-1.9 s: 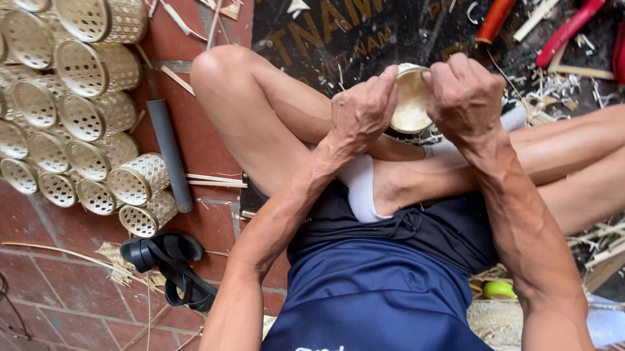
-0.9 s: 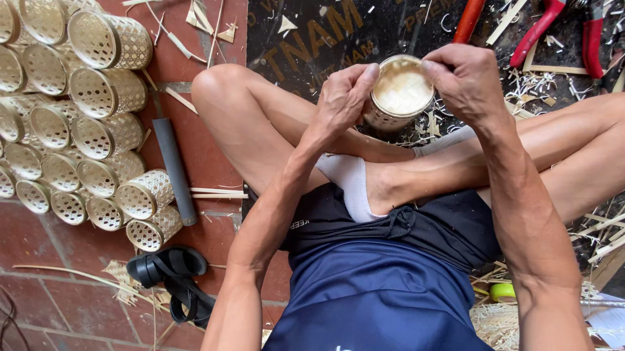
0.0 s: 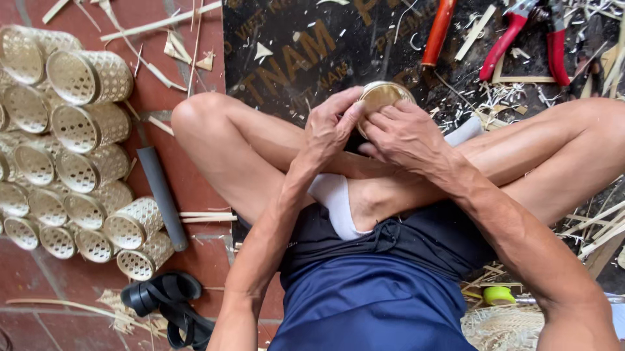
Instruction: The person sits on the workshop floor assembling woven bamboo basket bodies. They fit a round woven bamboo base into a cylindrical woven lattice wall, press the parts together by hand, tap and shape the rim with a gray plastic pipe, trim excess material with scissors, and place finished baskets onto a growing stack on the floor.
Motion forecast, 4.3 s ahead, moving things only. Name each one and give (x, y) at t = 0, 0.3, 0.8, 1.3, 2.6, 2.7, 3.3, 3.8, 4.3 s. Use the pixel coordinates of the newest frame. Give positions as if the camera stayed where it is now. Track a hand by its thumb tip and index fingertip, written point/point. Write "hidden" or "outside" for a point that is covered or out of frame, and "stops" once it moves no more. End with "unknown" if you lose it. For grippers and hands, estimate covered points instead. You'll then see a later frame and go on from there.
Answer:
woven bamboo basket with round base: (385, 107) (388, 105) (389, 107) (388, 106) (379, 118) (381, 116) (387, 111) (386, 123) (384, 120)
left hand: (360, 102)/(362, 86) (360, 104)/(360, 89) (362, 105)/(361, 90) (364, 105)/(361, 92) (366, 107)/(368, 94) (366, 108)/(367, 95) (366, 102)/(366, 88) (378, 105)/(380, 95) (377, 108)/(376, 97)
right hand: (363, 145)/(358, 115) (371, 134)/(373, 98) (364, 140)/(373, 104) (363, 138)/(373, 100) (376, 156)/(374, 141) (372, 149)/(362, 123) (369, 139)/(374, 123) (372, 151)/(369, 121) (381, 146)/(384, 140)

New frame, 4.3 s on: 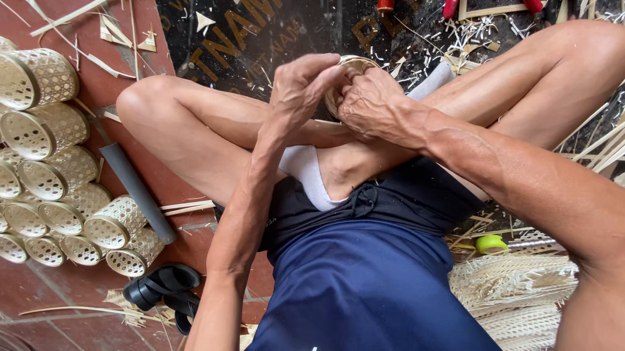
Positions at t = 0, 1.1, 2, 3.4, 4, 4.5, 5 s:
woven bamboo basket with round base: (353, 83) (363, 89) (346, 98) (323, 75) (349, 72) (348, 69) (346, 53)
left hand: (340, 71)/(338, 58) (344, 76)/(345, 69) (345, 132)/(288, 100) (306, 53)/(308, 40) (329, 58)/(331, 61) (330, 49)/(332, 45) (313, 56)/(304, 36)
right hand: (356, 112)/(359, 105) (362, 131)/(368, 121) (391, 124)/(397, 101) (343, 69)/(361, 49) (331, 115)/(340, 75) (335, 110)/(344, 91) (376, 68)/(380, 44)

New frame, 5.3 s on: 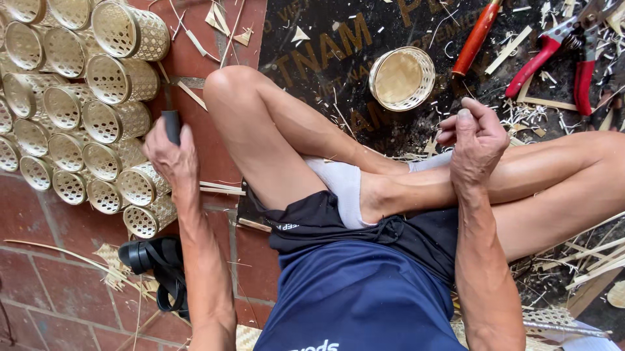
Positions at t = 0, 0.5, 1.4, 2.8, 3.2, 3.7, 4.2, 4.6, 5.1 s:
woven bamboo basket with round base: (402, 78) (402, 78) (421, 114) (424, 113) (431, 109) (440, 107) (433, 109) (423, 110) (417, 109)
gray plastic pipe: (181, 159) (240, 133) (503, 181) (462, 117) (459, 133) (454, 122) (464, 126) (476, 134) (488, 104)
left hand: (184, 132)/(165, 120) (259, 161)/(242, 137) (421, 158)/(416, 92) (419, 152)/(420, 79) (424, 150)/(425, 77) (433, 147)/(434, 74) (429, 152)/(428, 78) (410, 149)/(415, 77) (407, 147)/(411, 78)
right hand: (463, 112)/(462, 102) (463, 146)/(452, 103) (597, 247)/(582, 256) (503, 169)/(523, 125) (488, 183)/(528, 135) (502, 143)/(516, 114) (530, 125)/(525, 95) (517, 134)/(516, 99) (524, 96)/(529, 65)

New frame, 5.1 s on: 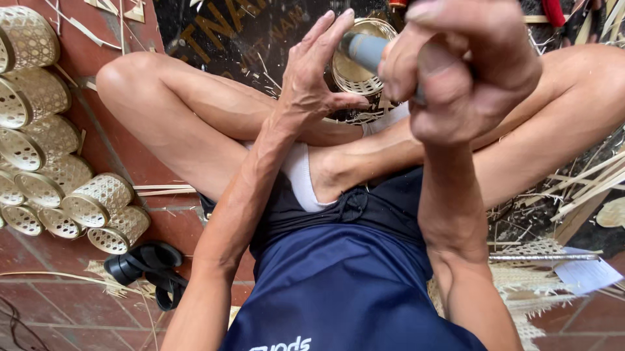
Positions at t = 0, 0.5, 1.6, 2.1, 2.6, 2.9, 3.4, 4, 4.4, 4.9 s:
woven bamboo basket with round base: (364, 58) (413, 170) (367, 196) (387, 229) (368, 231) (367, 256) (379, 252) (373, 257) (324, 206) (309, 217)
gray plastic pipe: (386, 60) (500, 8) (454, 77) (440, 91) stops
left hand: (363, 104)/(346, 22) (380, 253)/(367, 111) (363, 285)/(324, 156) (295, 218)/(309, 144) (305, 203)/(323, 198) (304, 226)/(320, 217) (307, 229)/(323, 221) (313, 220)/(331, 219) (290, 159)/(304, 160) (276, 179)/(304, 169)
right hand: (438, 35)/outside (498, 139)/(496, 116) (504, 139)/(502, 113) (425, 193)/(405, 160) (396, 170)/(382, 171) (397, 193)/(381, 194) (403, 191)/(384, 188) (439, 205)/(428, 173) (375, 216)/(359, 167) (333, 268)/(316, 261)

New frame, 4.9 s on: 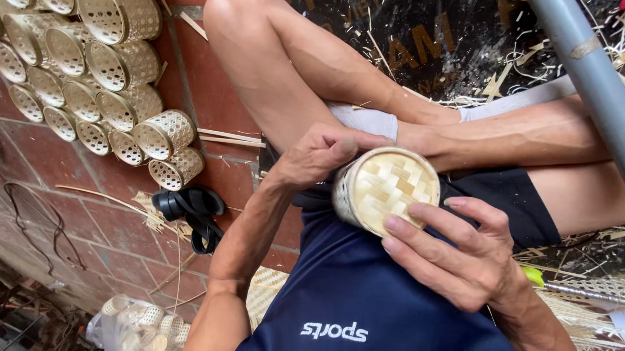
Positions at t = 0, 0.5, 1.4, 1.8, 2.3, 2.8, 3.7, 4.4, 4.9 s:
woven bamboo basket with round base: (388, 192) (403, 196) (401, 145) (407, 146) (431, 155) (431, 154) (427, 161) (420, 163) (423, 169)
left hand: (360, 146)/(385, 143) (395, 195)/(402, 158) (361, 100)/(389, 95) (384, 103)/(382, 76) (422, 203)/(414, 105) (414, 194)/(409, 119) (417, 202)/(395, 127) (405, 208)/(402, 121) (408, 212)/(424, 127)
right hand: (404, 250)/(393, 238) (404, 193)/(416, 150) (448, 97)/(416, 93) (450, 117)/(414, 101) (530, 119)/(455, 96) (507, 127)/(447, 108) (503, 172)/(481, 92) (409, 218)/(446, 118) (420, 212)/(444, 134)

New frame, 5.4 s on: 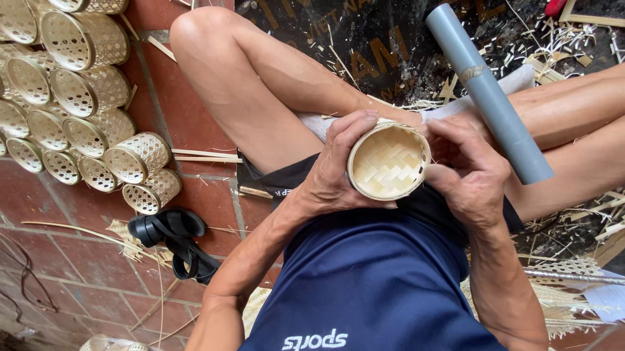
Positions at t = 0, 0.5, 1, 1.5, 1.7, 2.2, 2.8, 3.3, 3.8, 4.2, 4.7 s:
woven bamboo basket with round base: (389, 160) (391, 165) (386, 171) (391, 174) (393, 177) (396, 178) (398, 174) (395, 172) (402, 171) (405, 169) (403, 62)
left hand: (395, 208)/(373, 121) (381, 153)/(378, 135) (376, 167)/(367, 164) (375, 163)/(380, 138) (376, 164)/(380, 142) (385, 160)/(383, 150) (382, 166)/(402, 144) (375, 159)/(397, 136) (346, 159)/(360, 159) (365, 195)/(353, 124) (367, 72)/(366, 35)
right hand: (424, 167)/(431, 124) (408, 140)/(416, 133) (408, 148)/(405, 142) (406, 154)/(412, 144) (402, 156)/(410, 146) (404, 156)/(414, 155) (421, 160)/(415, 144) (425, 161)/(407, 139) (427, 152)/(434, 142) (412, 227)/(432, 210) (392, 106)/(393, 89)

